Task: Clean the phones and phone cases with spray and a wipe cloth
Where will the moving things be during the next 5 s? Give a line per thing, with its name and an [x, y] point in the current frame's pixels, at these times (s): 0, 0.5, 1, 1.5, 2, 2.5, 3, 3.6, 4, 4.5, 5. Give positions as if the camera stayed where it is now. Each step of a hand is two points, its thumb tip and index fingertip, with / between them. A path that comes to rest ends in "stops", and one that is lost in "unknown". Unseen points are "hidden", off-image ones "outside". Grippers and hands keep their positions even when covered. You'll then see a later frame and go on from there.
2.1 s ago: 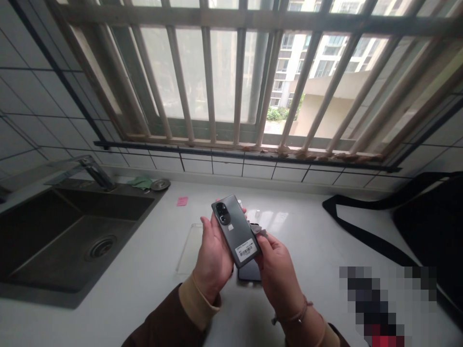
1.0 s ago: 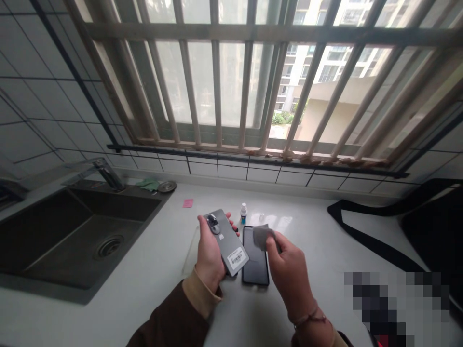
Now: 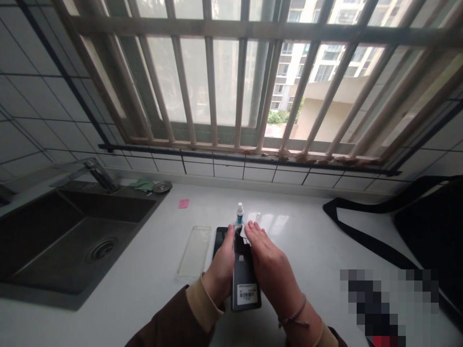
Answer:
grey smartphone with barcode sticker: [245, 269] [224, 241] [216, 240] [230, 253] [211, 238] [214, 235] [224, 242] [232, 249] [230, 249] [234, 244] [252, 229]
grey wipe cloth: [246, 231] [221, 250] [217, 260] [231, 244] [224, 251] [219, 263] [277, 229] [273, 225] stops
left hand: [236, 225]/[258, 225] [210, 219]/[231, 222] [194, 219]/[217, 216] [220, 220]/[243, 221] [184, 220]/[209, 214] [188, 221]/[211, 215] [201, 215]/[225, 212] [214, 216]/[236, 217] [215, 217]/[234, 217] [223, 216]/[232, 224] [237, 224]/[236, 217]
right hand: [255, 246]/[242, 227] [222, 283]/[216, 250] [222, 282]/[213, 259] [231, 264]/[231, 233] [230, 268]/[222, 243] [230, 273]/[215, 265] [278, 224]/[274, 223] [281, 223]/[284, 216] [270, 227]/[270, 219] [233, 263]/[235, 231] [258, 239]/[253, 222]

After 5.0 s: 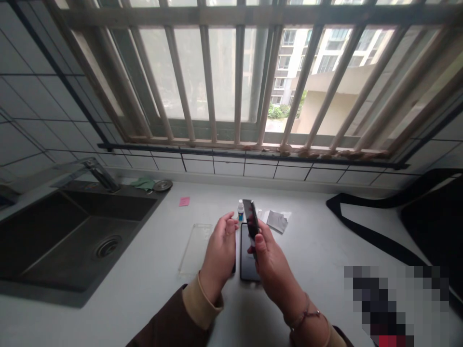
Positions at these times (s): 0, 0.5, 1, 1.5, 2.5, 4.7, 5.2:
grey smartphone with barcode sticker: [252, 227] [296, 225] [292, 225] [280, 226] [254, 239] [233, 227] [241, 233]
black phone case: [248, 258] [248, 258] [254, 258] [253, 243] [251, 243] [232, 228] [241, 234]
left hand: [237, 222]/[236, 215] [243, 245]/[238, 243] [240, 243]/[240, 245] [241, 232]/[244, 229] [245, 229]/[251, 224] unknown
right hand: [259, 236]/[253, 219] [297, 233]/[283, 222] [296, 234]/[281, 224] [290, 223]/[270, 220] [256, 236]/[265, 218] [252, 243]/[250, 279] [261, 233]/[258, 262]

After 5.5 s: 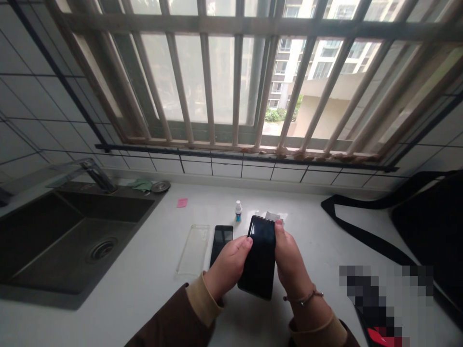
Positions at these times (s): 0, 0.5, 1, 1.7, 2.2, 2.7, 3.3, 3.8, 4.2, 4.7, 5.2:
grey smartphone with barcode sticker: [258, 256] [250, 257] [254, 253] [264, 264] [270, 267] [258, 267] stops
black phone case: [258, 257] [250, 258] [254, 253] [264, 265] [270, 268] [258, 267] stops
smaller black-screen smartphone: [221, 245] [221, 245] [221, 245] [221, 245] [221, 245] [221, 245] [221, 245] [210, 258] [212, 256] [219, 260] [229, 250]
left hand: [253, 238]/[255, 254] [249, 233]/[251, 252] [248, 232]/[247, 247] [243, 234]/[243, 240] [219, 226]/[219, 224] [211, 227]/[209, 223] [214, 229]/[214, 224] [221, 227]/[219, 230] [218, 222]/[216, 227] [222, 223]/[220, 225] [200, 226]/[199, 224]
right hand: [279, 221]/[260, 233] [266, 224]/[257, 234] [246, 242]/[257, 218] [264, 231]/[259, 229] [264, 234]/[264, 231] [252, 244]/[265, 239] [238, 250]/[243, 234] [228, 280]/[223, 263] [228, 283]/[221, 264] [236, 245]/[240, 263] [242, 239]/[247, 258]

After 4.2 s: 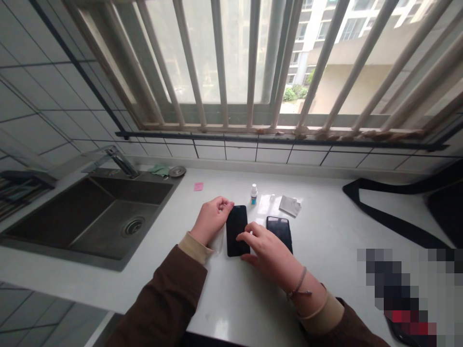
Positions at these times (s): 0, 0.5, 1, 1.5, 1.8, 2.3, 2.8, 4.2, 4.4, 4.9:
smaller black-screen smartphone: [238, 230] [247, 234] [254, 227] [253, 230] [254, 231] [252, 234] [254, 245] [244, 214] [244, 213] [245, 207]
clear phone case: [219, 238] [219, 238] [216, 230] [231, 233] [245, 237] [249, 237] [250, 249] [243, 216] [243, 215] [244, 209]
left hand: [234, 203]/[232, 209] [238, 204]/[236, 206] [216, 207]/[215, 206] [226, 210]/[228, 212] [238, 208]/[239, 211] [243, 209]/[242, 219] [246, 213]/[242, 224] [228, 196]/[228, 206] [228, 196]/[228, 206] [224, 194]/[227, 202]
right hand: [245, 258]/[238, 241] [253, 225]/[257, 241] [259, 219]/[264, 237] [259, 220]/[263, 236] [256, 221]/[261, 236] [256, 222]/[261, 236] [261, 217]/[267, 235] [262, 216]/[262, 242] [263, 216]/[261, 245] [247, 228]/[248, 241]

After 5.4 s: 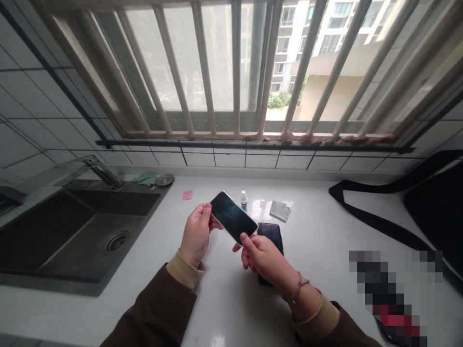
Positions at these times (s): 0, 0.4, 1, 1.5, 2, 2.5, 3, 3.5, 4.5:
grey wipe cloth: [280, 211] [280, 211] [280, 211] [281, 209] [279, 209] [269, 211] [270, 211] [242, 243] [237, 225]
smaller black-screen smartphone: [234, 218] [230, 228] [227, 244] [226, 245] [226, 246] stops
clear phone case: [234, 219] [230, 228] [227, 246] [226, 247] [227, 248] stops
left hand: [212, 204]/[215, 212] [216, 206]/[217, 217] [222, 214]/[220, 227] [223, 220]/[221, 220] [234, 233]/[223, 218] [235, 235]/[224, 223] [235, 234]/[225, 223] [249, 238]/[250, 230] [239, 221]/[237, 224]
right hand: [242, 233]/[241, 258] [248, 230]/[245, 252] [282, 219]/[283, 217] [282, 217]/[282, 218] [283, 216]/[283, 219] [274, 216]/[273, 220] [277, 214]/[276, 217] [248, 232]/[252, 239] [247, 228]/[252, 229]

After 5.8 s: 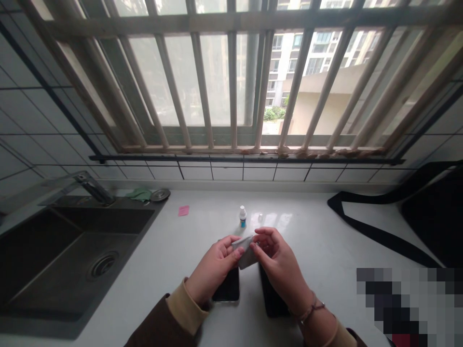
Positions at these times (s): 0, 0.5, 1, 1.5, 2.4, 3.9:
left hand: [246, 249]/[248, 244] [245, 246]/[249, 245] [243, 244]/[250, 249] [238, 238]/[249, 242] [239, 240]/[244, 248] [252, 222]/[244, 210]
right hand: [253, 244]/[256, 234] [255, 240]/[256, 235] [253, 242]/[255, 248] [252, 247]/[254, 246] [251, 246]/[247, 247] [257, 212]/[256, 209]

